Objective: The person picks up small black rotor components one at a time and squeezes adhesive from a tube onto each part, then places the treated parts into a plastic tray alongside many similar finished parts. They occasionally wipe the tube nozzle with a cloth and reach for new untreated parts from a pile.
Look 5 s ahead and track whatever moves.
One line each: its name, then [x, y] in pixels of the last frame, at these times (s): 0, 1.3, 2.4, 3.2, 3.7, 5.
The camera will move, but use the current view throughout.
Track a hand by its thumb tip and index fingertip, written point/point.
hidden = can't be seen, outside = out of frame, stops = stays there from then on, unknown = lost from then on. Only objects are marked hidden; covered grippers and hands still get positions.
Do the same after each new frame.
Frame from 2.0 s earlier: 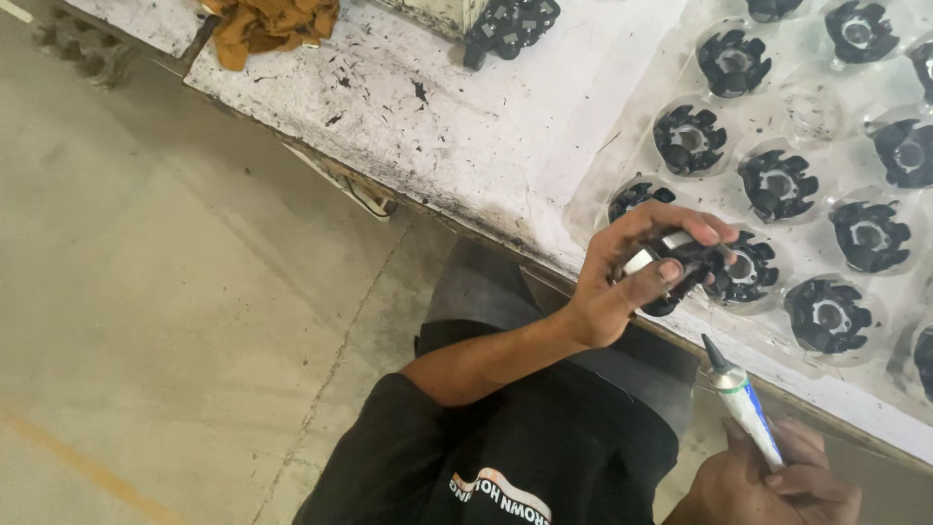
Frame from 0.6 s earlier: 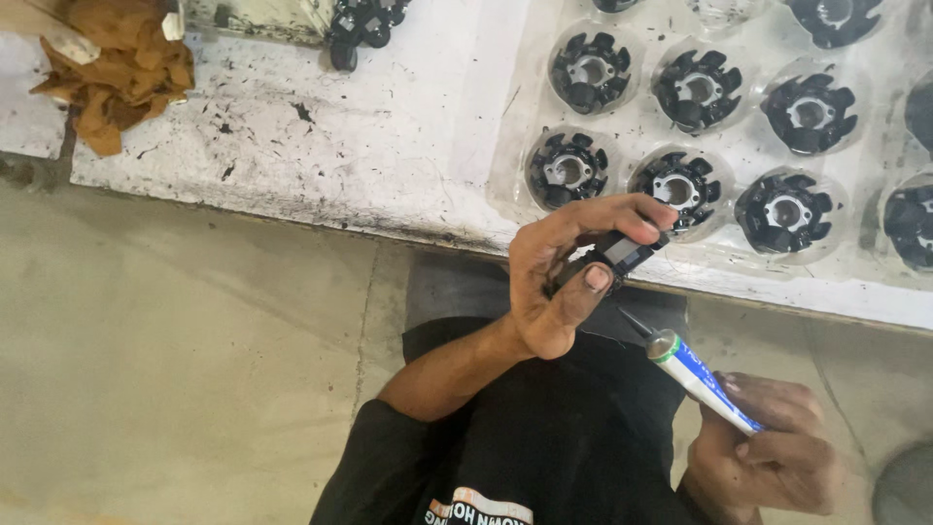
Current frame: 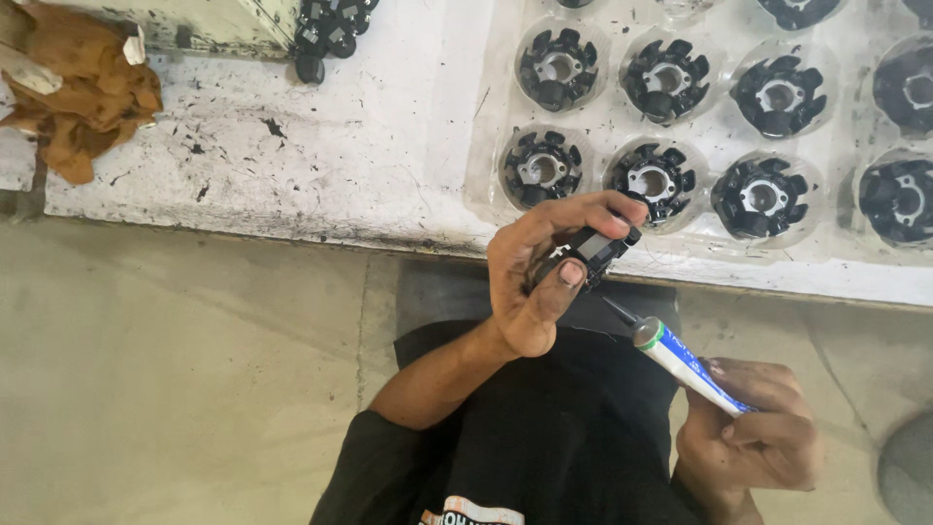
blue and white adhesive tube: [685, 366] [669, 360] [671, 361] [672, 362] [685, 352] [696, 323]
black rotor with metal hub: [586, 254] [615, 246] [577, 251] [582, 259] [584, 246] hidden
left hand: [578, 268]/[610, 230] [592, 261]/[627, 230] [512, 221]/[573, 199] [527, 222]/[588, 211] [531, 206]/[587, 195] unknown
right hand: [692, 362]/[740, 408] [700, 363]/[719, 419] [695, 367]/[721, 420] [702, 372]/[726, 421] [702, 355]/[740, 415] [701, 333]/[740, 373]

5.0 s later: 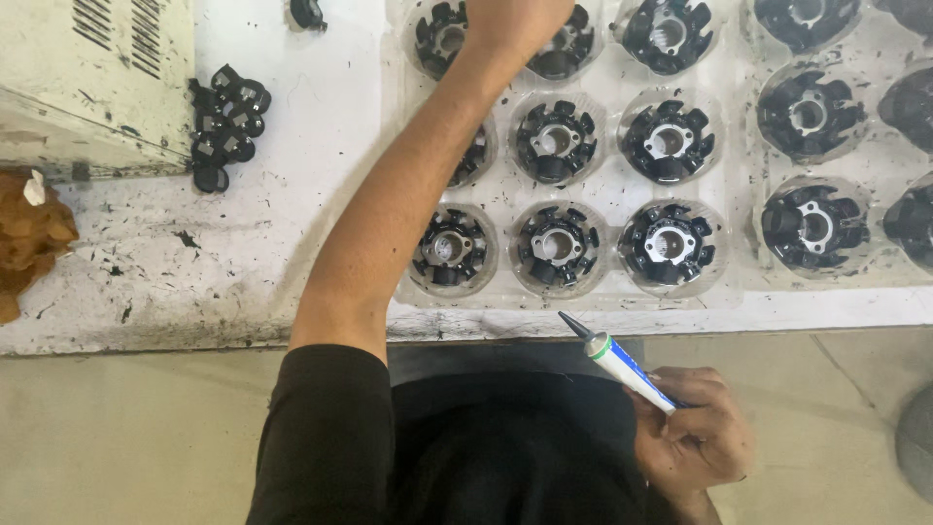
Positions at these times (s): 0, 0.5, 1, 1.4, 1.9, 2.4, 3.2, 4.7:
blue and white adhesive tube: [627, 370] [631, 366] [666, 367] [622, 372] [597, 404] [601, 401] [596, 412] [595, 413]
black rotor with metal hub: hidden hidden hidden [456, 245] [470, 335] [477, 330] [474, 343] [467, 336]
right hand: [633, 380]/[673, 420] [636, 373]/[678, 414] [666, 381]/[708, 409] [625, 378]/[678, 403] [614, 399]/[655, 440] [608, 398]/[652, 438] [623, 410]/[645, 462] [616, 416]/[639, 466]

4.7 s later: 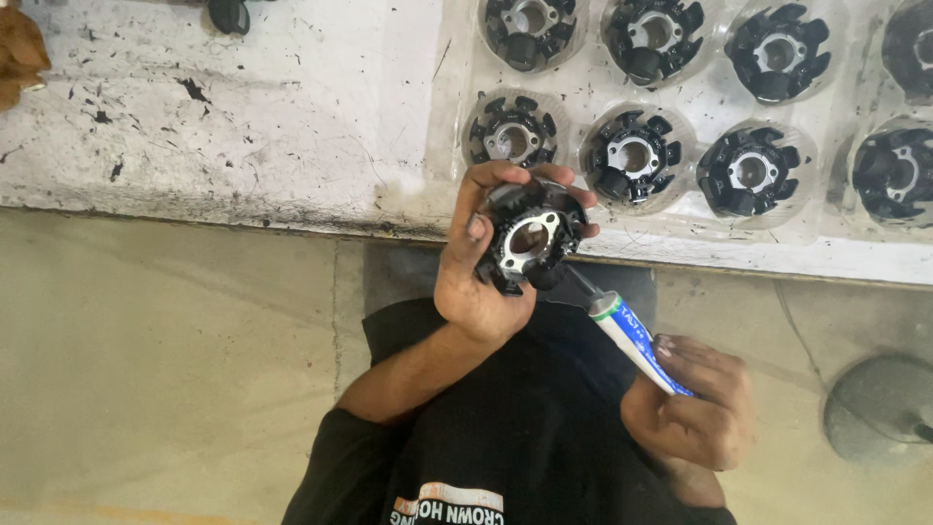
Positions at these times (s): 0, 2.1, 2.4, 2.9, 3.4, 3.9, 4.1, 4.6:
blue and white adhesive tube: [633, 340] [679, 322] [692, 319] [727, 335] [786, 233] [634, 273] [621, 303] [628, 354]
black rotor with metal hub: outside outside outside [772, 64] [709, 239] [566, 212] [537, 217] [527, 273]
right hand: [656, 345]/[674, 395] [687, 323]/[734, 368] [694, 324]/[741, 362] [735, 349]/[761, 377] [779, 264]/[784, 288] [643, 297]/[678, 308] [622, 326]/[682, 350] [634, 352]/[677, 401]

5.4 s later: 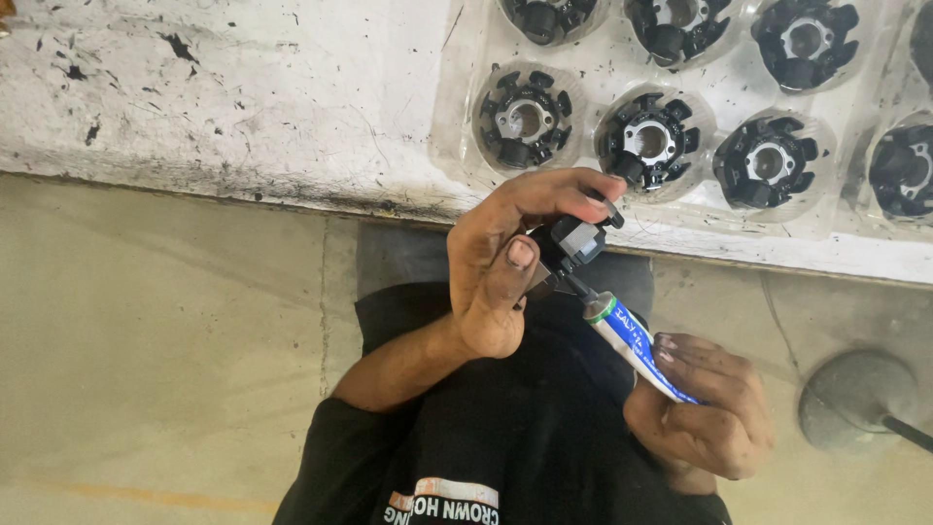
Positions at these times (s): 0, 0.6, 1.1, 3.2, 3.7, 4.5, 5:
blue and white adhesive tube: [631, 344] [633, 343] [654, 340] [753, 344] [766, 320] [794, 313] [676, 297]
black rotor with metal hub: [563, 245] [554, 240] [550, 232] hidden outside stops
black rotor with metal hub: hidden hidden hidden hidden hidden [675, 154] [488, 211]
left hand: [519, 249]/[583, 219] [493, 230]/[560, 203] [489, 210]/[546, 191] unknown
right hand: [657, 344]/[679, 407] [658, 340]/[681, 400] [660, 335]/[693, 394] [761, 349]/[784, 393] [768, 331]/[786, 369] [803, 333]/[801, 362] [680, 319]/[724, 343]

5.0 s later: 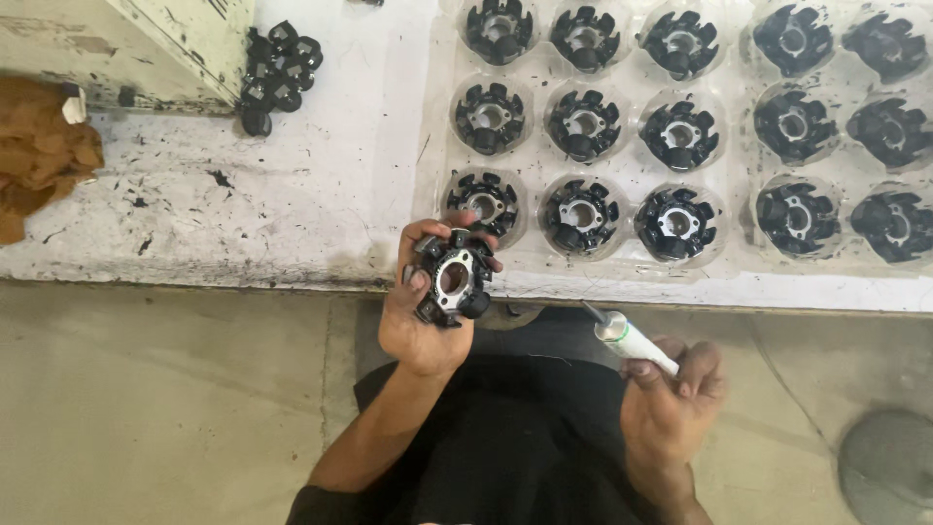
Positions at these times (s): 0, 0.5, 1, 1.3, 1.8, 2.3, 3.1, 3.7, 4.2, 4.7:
blue and white adhesive tube: [633, 344] [600, 361] [588, 364] [588, 359] [579, 367] [584, 367] [592, 365] [599, 370] [599, 371] [641, 385]
black rotor with metal hub: [453, 277] [474, 288] [475, 281] [468, 272] [498, 278] [507, 278] [491, 279] [499, 292] [500, 289] [497, 271]
left hand: [415, 279]/[441, 225] [439, 280]/[469, 245] [445, 272]/[470, 241] [426, 259]/[460, 227] [471, 280]/[504, 249] [490, 283]/[516, 255] [449, 259]/[489, 243] [454, 269]/[496, 253] [458, 264]/[502, 252] [445, 244]/[503, 228]
right hand: [639, 363]/[683, 381] [606, 377]/[658, 394] [595, 368]/[645, 400] [594, 358]/[636, 402] [602, 363]/[628, 409] [612, 362]/[635, 415] [612, 363]/[638, 411] [621, 363]/[646, 412] [614, 369]/[643, 409] [649, 396]/[690, 423]

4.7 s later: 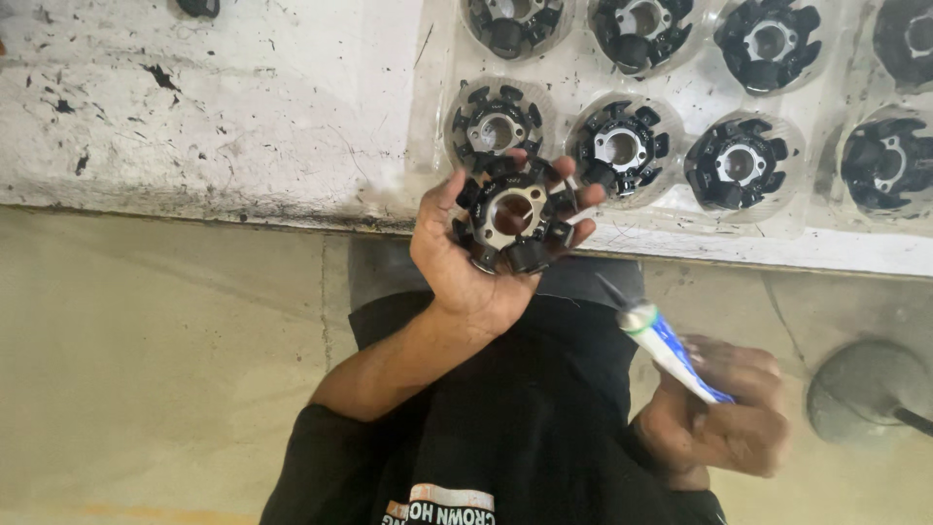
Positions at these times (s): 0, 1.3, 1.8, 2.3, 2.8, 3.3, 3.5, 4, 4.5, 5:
blue and white adhesive tube: [666, 351] [689, 276] [685, 285] [694, 255] [690, 258] [624, 328] [618, 327] [621, 326] [624, 325] [659, 324]
black rotor with metal hub: hidden hidden hidden outside [520, 143] [541, 238] [540, 241] [551, 232] [550, 224] [527, 220]
right hand: [676, 368]/[715, 395] [694, 276]/[697, 309] [689, 283]/[696, 316] [697, 252]/[703, 295] [680, 278]/[727, 306] [649, 326]/[676, 375] [643, 327]/[666, 378] [662, 331]/[672, 384] [656, 329]/[670, 385] [666, 320]/[686, 377]

